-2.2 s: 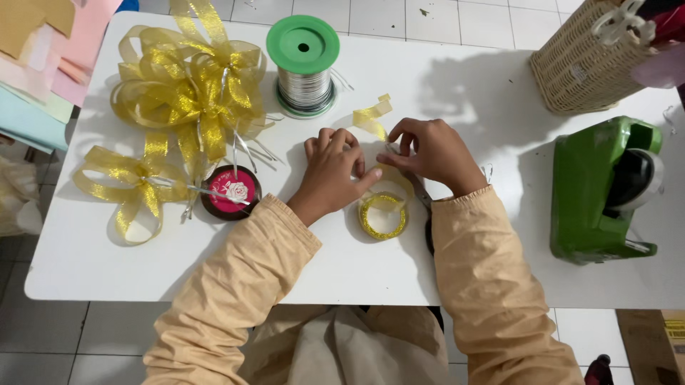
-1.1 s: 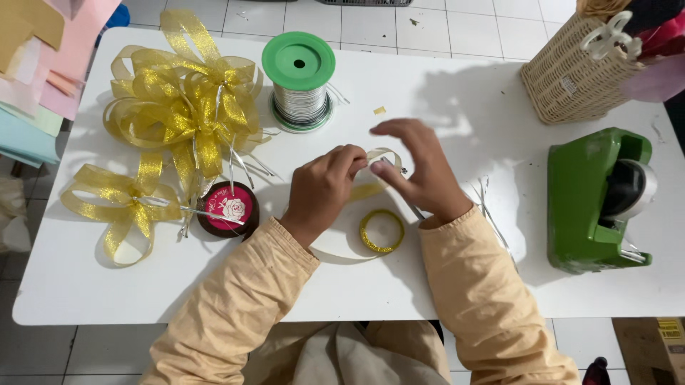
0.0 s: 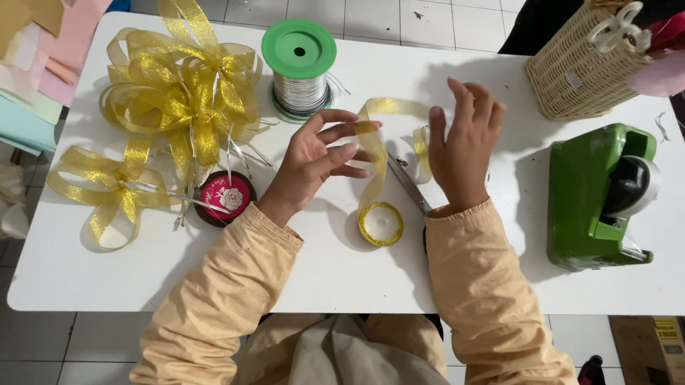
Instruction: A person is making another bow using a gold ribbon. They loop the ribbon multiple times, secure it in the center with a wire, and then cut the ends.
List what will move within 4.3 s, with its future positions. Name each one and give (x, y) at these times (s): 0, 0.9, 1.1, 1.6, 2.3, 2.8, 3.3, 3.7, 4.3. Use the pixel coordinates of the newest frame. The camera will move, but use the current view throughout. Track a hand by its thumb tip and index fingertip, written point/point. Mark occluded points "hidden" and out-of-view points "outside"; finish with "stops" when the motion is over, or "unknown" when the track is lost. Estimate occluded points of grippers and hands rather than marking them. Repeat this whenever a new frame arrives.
sheer gold ribbon from a roll: (377, 126) (361, 140) (359, 134) (409, 120) (385, 150) (360, 143) (375, 126) (361, 137) (364, 137)
left hand: (354, 147)/(354, 116) (370, 156)/(322, 106) (361, 152)/(315, 98) (328, 141)/(302, 93) (355, 147)/(364, 144) (346, 140)/(344, 139) (336, 136)/(344, 138) (343, 143)/(335, 102) (376, 164)/(344, 103)
right hand: (443, 104)/(450, 83) (370, 144)/(381, 143) (378, 137)/(387, 136) (492, 95)/(494, 85) (406, 183)/(394, 137) (378, 150)/(375, 142) (432, 132)/(428, 133) (388, 150)/(389, 141) (379, 140)/(397, 146)

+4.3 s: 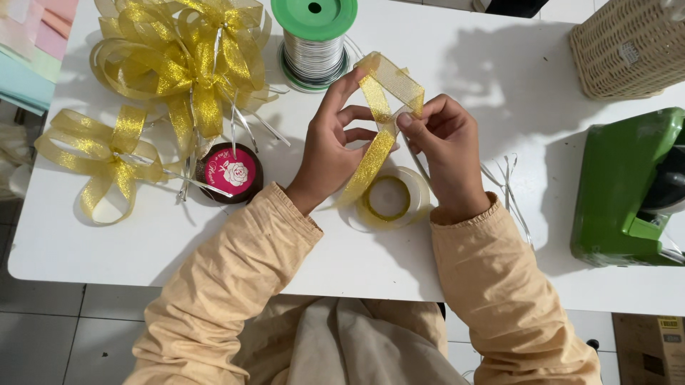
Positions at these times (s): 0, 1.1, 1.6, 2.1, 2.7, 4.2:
sheer gold ribbon from a roll: (383, 112) (379, 127) (390, 116) (372, 119) (377, 122) (394, 128)
left hand: (395, 143)/(363, 72) (377, 128)/(341, 63) (387, 129)/(381, 117) (376, 110)/(382, 118) (375, 118)/(371, 89) (389, 136)/(389, 131)
right hand: (400, 117)/(420, 124) (385, 124)/(405, 121) (393, 117)/(398, 114) (392, 121)/(404, 115) (382, 124)/(396, 121) (461, 88)/(451, 103)

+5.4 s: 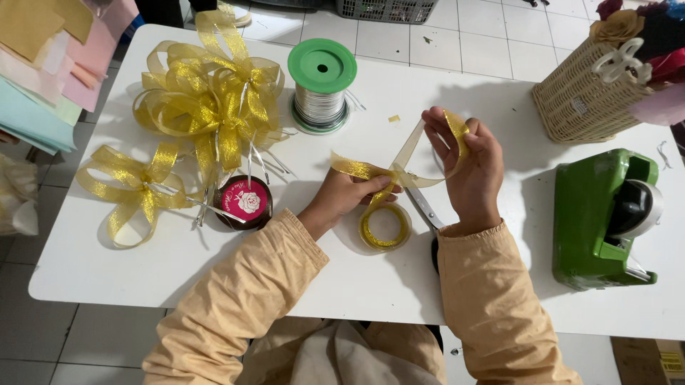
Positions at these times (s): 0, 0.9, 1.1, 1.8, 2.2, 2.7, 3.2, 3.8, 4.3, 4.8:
sheer gold ribbon from a roll: (398, 171) (390, 164) (380, 154) (385, 157) (384, 159) (387, 160) (387, 164) (389, 164) (381, 165) (377, 157)
left hand: (395, 180)/(396, 176) (389, 177)/(380, 165) (380, 163)/(370, 151) (384, 165)/(379, 150) (381, 167)/(377, 150) (386, 172)/(376, 144) (388, 170)/(387, 169) (365, 145)/(369, 165) (377, 161)/(378, 162) (363, 148)/(362, 156)
right hand: (469, 137)/(467, 147) (486, 137)/(479, 131) (415, 154)/(433, 125) (387, 159)/(394, 150) (388, 164)/(395, 146) (388, 166)/(398, 142) (389, 167)/(399, 145) (392, 161)/(403, 142) (433, 135)/(438, 125) (444, 141)/(440, 169)

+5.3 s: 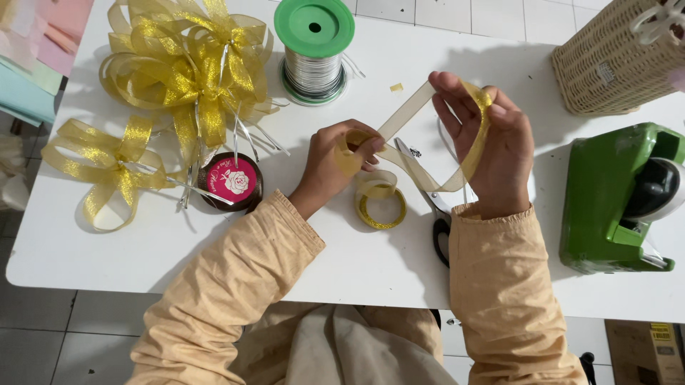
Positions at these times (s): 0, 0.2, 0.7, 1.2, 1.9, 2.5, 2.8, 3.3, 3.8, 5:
sheer gold ribbon from a roll: (396, 148) (403, 154) (408, 156) (381, 132) (376, 133) (380, 133) (402, 142) (411, 152) (371, 125) (375, 127)
left hand: (384, 140)/(379, 142) (393, 152)/(387, 156) (397, 160)/(397, 162) (383, 116)/(375, 148) (383, 124)/(378, 136) (378, 128)/(380, 134) (388, 143)/(393, 141) (401, 157)/(403, 157) (364, 111)/(367, 129) (369, 105)/(371, 120)
right hand: (489, 108)/(478, 113) (504, 110)/(492, 110) (539, 103)/(529, 104) (396, 134)/(402, 131) (408, 117)/(404, 130) (449, 124)/(438, 133) (546, 98)/(537, 106) (564, 99)/(560, 109) (387, 129)/(397, 143) (383, 130)/(398, 144)

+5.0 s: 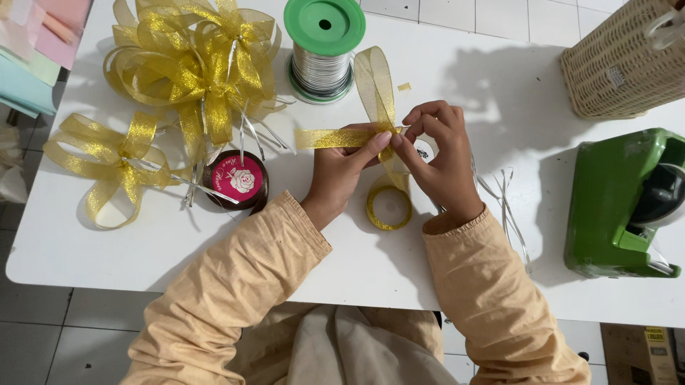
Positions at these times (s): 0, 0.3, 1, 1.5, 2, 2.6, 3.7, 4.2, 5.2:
sheer gold ribbon from a roll: (385, 130) (386, 131) (390, 133) (390, 134) (342, 97) (330, 94) (345, 100) (336, 101) (388, 138)
left hand: (381, 108)/(380, 123) (381, 106)/(380, 122) (384, 105)/(381, 118) (382, 101)/(379, 115) (331, 90)/(327, 87) (311, 80)/(304, 76) (336, 92)/(330, 85) (328, 92)/(323, 90) (383, 110)/(377, 126)
right hand: (393, 133)/(408, 148) (394, 135)/(407, 148) (392, 136)/(409, 127) (392, 136)/(411, 130) (408, 131)/(422, 90) (514, 224)/(483, 227) (342, 184)/(356, 170) (351, 184)/(364, 178) (397, 151)/(403, 146)

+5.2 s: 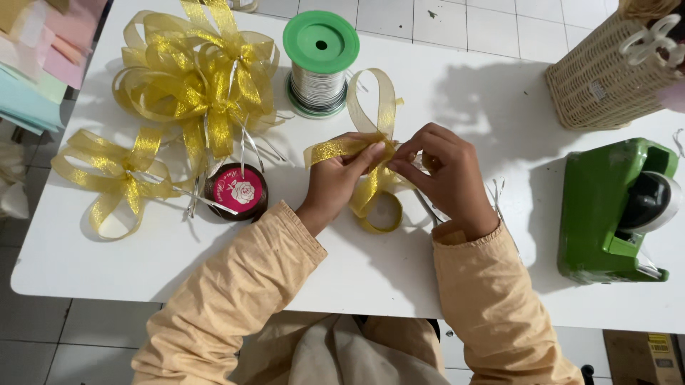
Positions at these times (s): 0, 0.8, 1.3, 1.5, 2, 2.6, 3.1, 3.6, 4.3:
left hand: (378, 124)/(373, 138) (388, 132)/(371, 162) (393, 138)/(378, 166) (400, 138)/(383, 167) (397, 140)/(387, 158) (391, 140)/(388, 148) (392, 149)/(385, 149) (405, 140)/(387, 162) (389, 140)/(378, 148)
right hand: (392, 162)/(397, 157) (392, 155)/(415, 146) (393, 151)/(403, 145) (393, 148)/(408, 142) (397, 151)/(405, 139) (395, 151)/(412, 138) (394, 150)/(409, 142) (394, 152)/(407, 142) (436, 137)/(428, 123)

